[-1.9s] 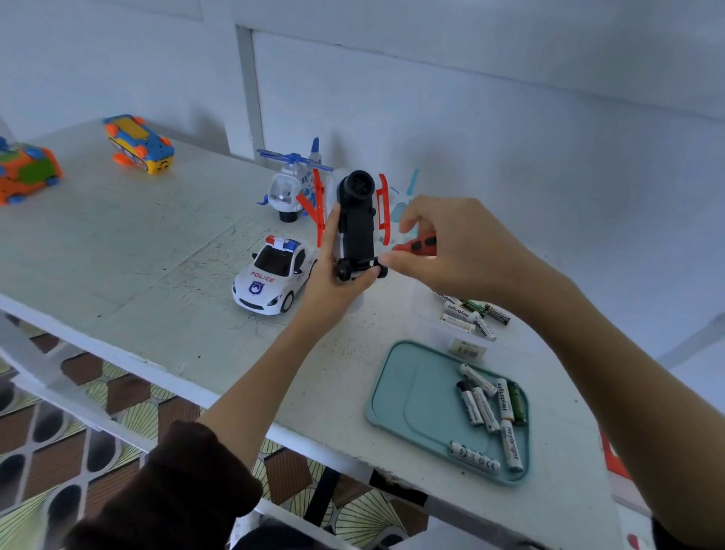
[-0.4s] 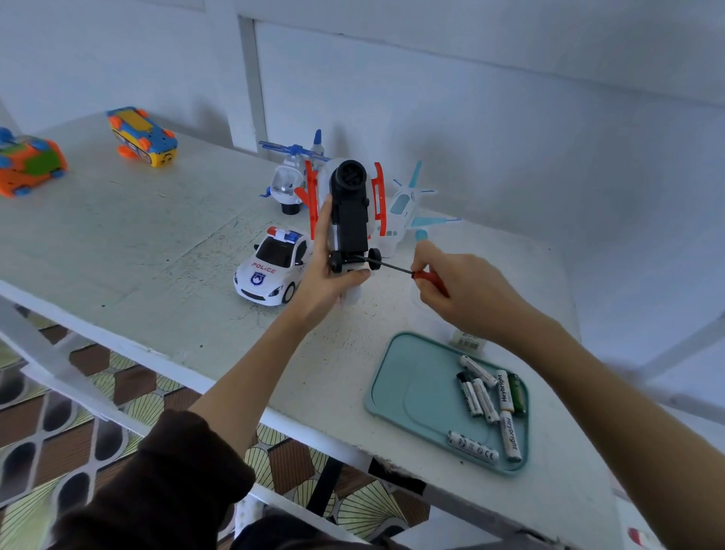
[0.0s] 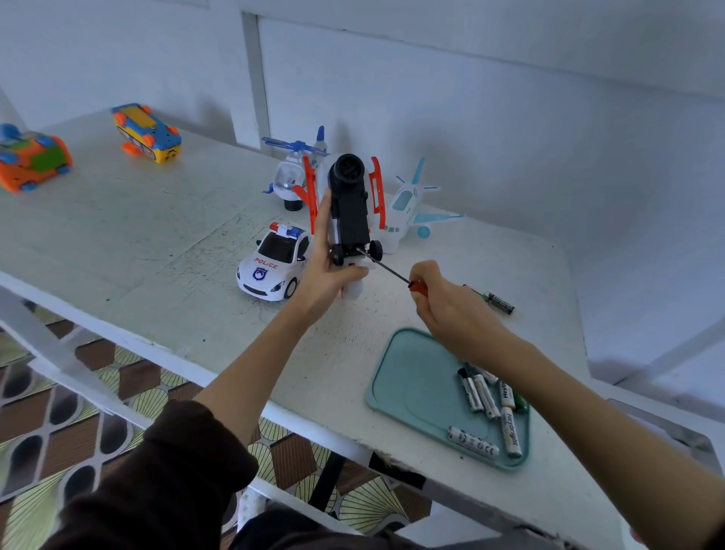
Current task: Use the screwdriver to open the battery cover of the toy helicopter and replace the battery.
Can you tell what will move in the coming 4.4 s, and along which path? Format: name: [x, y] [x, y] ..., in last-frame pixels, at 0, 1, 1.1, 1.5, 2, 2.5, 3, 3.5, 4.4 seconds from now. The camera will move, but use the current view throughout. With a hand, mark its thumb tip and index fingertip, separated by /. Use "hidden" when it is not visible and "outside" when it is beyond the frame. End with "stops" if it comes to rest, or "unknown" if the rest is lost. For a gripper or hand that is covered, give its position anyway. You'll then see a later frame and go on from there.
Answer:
white toy helicopter with red skids and black base: [348, 206] [350, 204] [349, 203] [368, 207] [392, 197] [445, 184] [462, 178] [475, 200] [494, 200]
red-handled screwdriver: [412, 285] [421, 218] [423, 220] [425, 222] [457, 245] [490, 258] [499, 264] [546, 236] [569, 236]
black hinged battery cover: [352, 221] [361, 182] [360, 182] [386, 176] [422, 174] [487, 165] [502, 153] [523, 192] [543, 194]
white AA battery with black lettering: hidden [359, 218] [358, 218] [373, 223] [394, 216] [448, 201] [466, 196] [477, 219] hidden
white AA battery with black lettering: hidden [349, 219] [348, 219] [364, 222] [386, 214] [439, 199] [459, 194] [471, 215] [489, 210]
left hand: [364, 273]/[337, 200] [374, 235]/[346, 184] [373, 233]/[347, 185] [380, 245]/[366, 194] [395, 236]/[397, 183] [445, 217]/[454, 162] [460, 214]/[472, 158] [471, 232]/[500, 183] [479, 232]/[519, 190]
right hand: [413, 289]/[412, 282] [423, 222]/[420, 218] [427, 224]/[424, 223] [429, 222]/[427, 218] [462, 247]/[462, 243] [496, 258]/[493, 256] [500, 264]/[501, 270] [546, 234]/[562, 231] [570, 240]/[589, 246]

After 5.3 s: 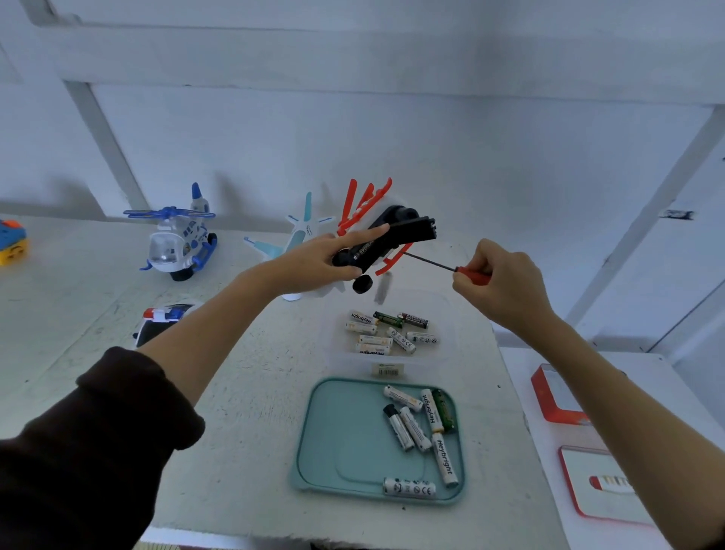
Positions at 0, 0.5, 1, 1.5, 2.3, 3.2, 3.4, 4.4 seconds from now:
white toy helicopter with red skids and black base: [372, 236] [375, 222] [370, 219] [370, 220] [386, 240] [399, 244] [400, 242] [226, 268]
red-handled screwdriver: [459, 271] [411, 273] [405, 282] [413, 288] [444, 260] [456, 285] [460, 288] [265, 418]
black hinged battery cover: [410, 231] [414, 211] [407, 201] [407, 202] [427, 239] [442, 253] [442, 252] [238, 226]
left hand: [362, 265]/[388, 223] [371, 252]/[387, 205] [372, 246]/[380, 199] [373, 252]/[383, 202] [376, 267]/[407, 226] [385, 268]/[421, 235] [388, 265]/[421, 230] [236, 308]/[210, 250]
right hand: [461, 276]/[477, 279] [411, 273]/[426, 278] [402, 285]/[415, 292] [411, 287]/[426, 299] [445, 260]/[461, 264] [457, 287]/[475, 290] [461, 291]/[478, 296] [276, 412]/[269, 416]

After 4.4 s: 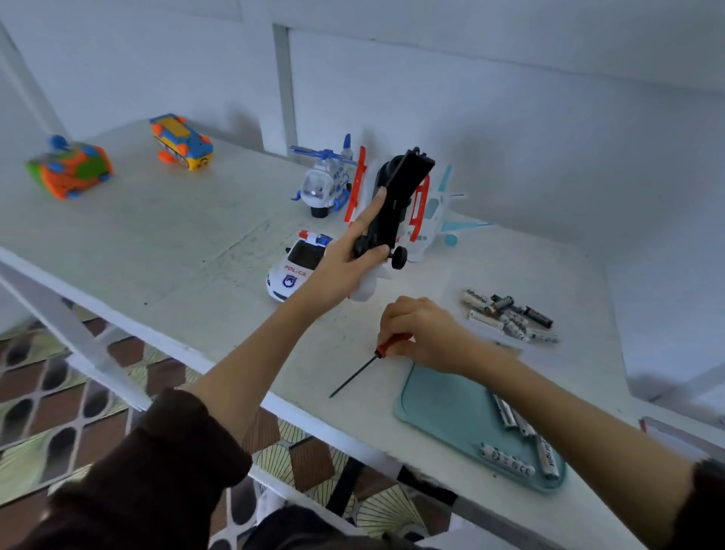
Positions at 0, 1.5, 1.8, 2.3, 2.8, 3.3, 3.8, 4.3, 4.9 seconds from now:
white toy helicopter with red skids and black base: [386, 211] [402, 223] [398, 222] [395, 218] [397, 215] [402, 215] [401, 215] [405, 213] [410, 222]
black hinged battery cover: [410, 175] [414, 189] [411, 189] [410, 189] [414, 190] [421, 192] [420, 192] [426, 192] [428, 192]
white AA battery: [506, 460] [465, 364] [428, 237] [403, 229] [403, 234] [403, 239] hidden hidden [406, 237]
left hand: [383, 249]/[380, 191] [401, 261]/[391, 210] [398, 260]/[386, 207] [395, 259]/[386, 207] [402, 257]/[392, 202] [405, 260]/[397, 208] [398, 264]/[393, 209] [407, 261]/[403, 210] [404, 263]/[401, 208]
right hand: [389, 351]/[382, 352] [463, 360]/[449, 349] [447, 238]/[439, 228] [418, 224]/[412, 225] [409, 251]/[407, 251] [404, 247]/[406, 234] [407, 234]/[412, 253] [410, 231]/[417, 248] [495, 395]/[467, 355]

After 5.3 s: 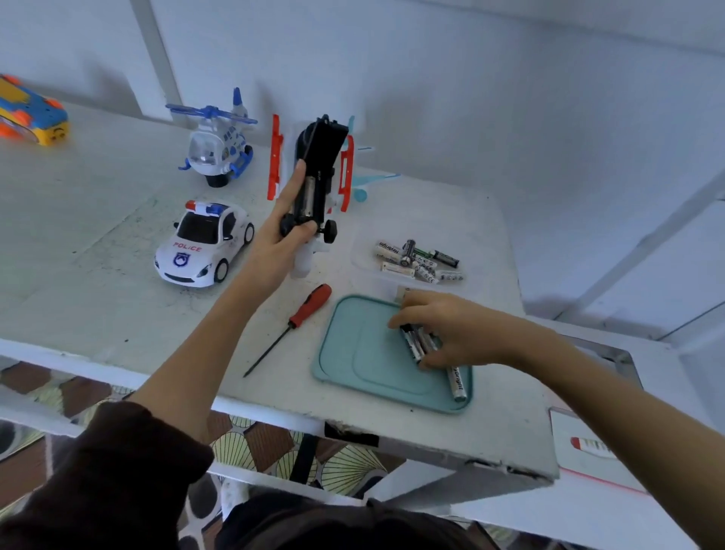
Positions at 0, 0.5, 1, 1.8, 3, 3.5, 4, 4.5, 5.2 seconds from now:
white toy helicopter with red skids and black base: [312, 181] [310, 181] [301, 173] [304, 174] [305, 179] [306, 180] [292, 172] [291, 169] [285, 167]
black hinged battery cover: [325, 145] [325, 146] [317, 143] [323, 145] [315, 140] [317, 147] [304, 136] [302, 132] [295, 136]
white AA battery with black end: [412, 344] [359, 187] [304, 189] [309, 185] [312, 191] [311, 193] hidden hidden hidden
white AA battery: [428, 344] [428, 344] [428, 344] [428, 344] [429, 346] [378, 240] [296, 181] [286, 184] [284, 184]
left hand: [309, 226]/[298, 167] [313, 223]/[305, 162] [306, 217]/[291, 160] [309, 220]/[298, 161] [303, 220]/[291, 160] [306, 224]/[290, 164] [296, 218]/[283, 159] [296, 215]/[284, 157] [292, 214]/[278, 155]
right hand: [418, 361]/[386, 323] [358, 196]/[347, 182] [310, 201]/[303, 199] [322, 195]/[297, 189] [429, 371]/[401, 320] [383, 255]/[355, 225] [305, 179]/[300, 158] [286, 172]/[289, 160] [299, 190]/[296, 176]

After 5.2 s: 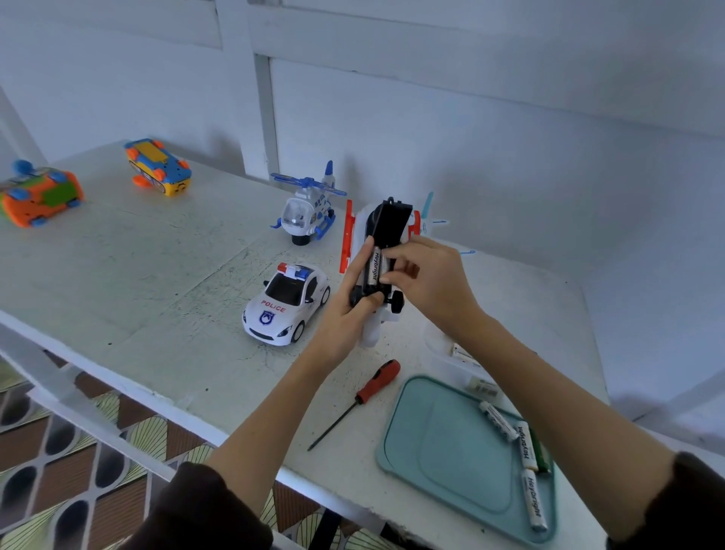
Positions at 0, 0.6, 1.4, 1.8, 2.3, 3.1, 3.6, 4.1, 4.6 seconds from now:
red-handled screwdriver: [360, 398] [360, 398] [360, 398] [360, 398] [360, 398] [360, 398] [413, 305] [436, 302] [439, 293]
black hinged battery cover: [391, 223] [400, 226] [384, 263] [379, 265] stops
left hand: [376, 292]/[374, 239] [383, 296]/[383, 243] [391, 289]/[377, 238] [378, 292]/[373, 244] [388, 292]/[377, 242] [386, 299]/[354, 241] [389, 300]/[356, 239] [388, 301]/[357, 242] [393, 300]/[363, 240]
right hand: [386, 270]/[385, 257] [430, 208]/[440, 211] [395, 277]/[388, 265] [401, 278]/[388, 269] [414, 292]/[390, 279] [371, 393]/[351, 377] [411, 318]/[409, 311] [433, 302]/[432, 304] [446, 292]/[447, 299]

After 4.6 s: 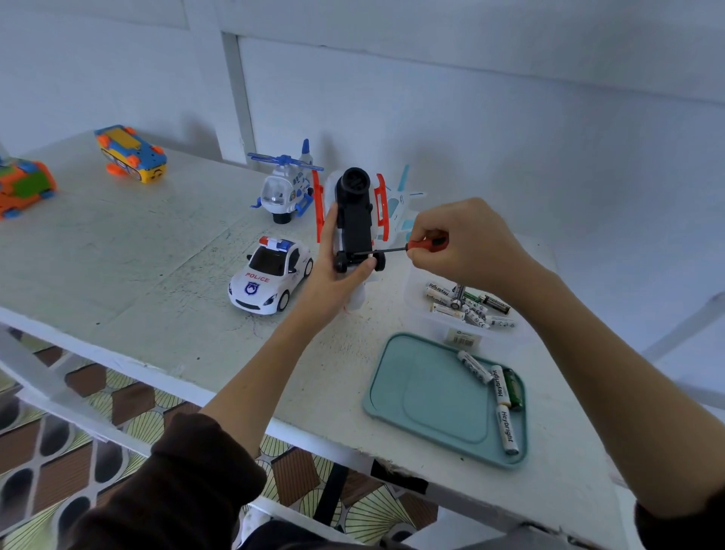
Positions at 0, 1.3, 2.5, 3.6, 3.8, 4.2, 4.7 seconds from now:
white toy helicopter with red skids and black base: [352, 215] [360, 216] [366, 218] [369, 220] [360, 218] [360, 218] [341, 212]
red-handled screwdriver: [411, 246] [409, 254] [410, 228] [404, 228] [416, 229] [414, 232] [392, 327]
black hinged battery cover: [356, 229] [364, 230] [367, 232] [371, 233] [363, 231] [362, 230] [344, 225]
left hand: [372, 262]/[340, 206] [382, 257]/[349, 202] [387, 260]/[357, 203] [386, 265]/[358, 207] [380, 260]/[351, 205] [383, 258]/[351, 202] [359, 254]/[327, 205]
right hand: [418, 246]/[420, 253] [419, 258]/[431, 254] [419, 210]/[428, 197] [397, 201]/[414, 207] [395, 218]/[417, 214] [397, 222]/[430, 227] [402, 325]/[392, 325]

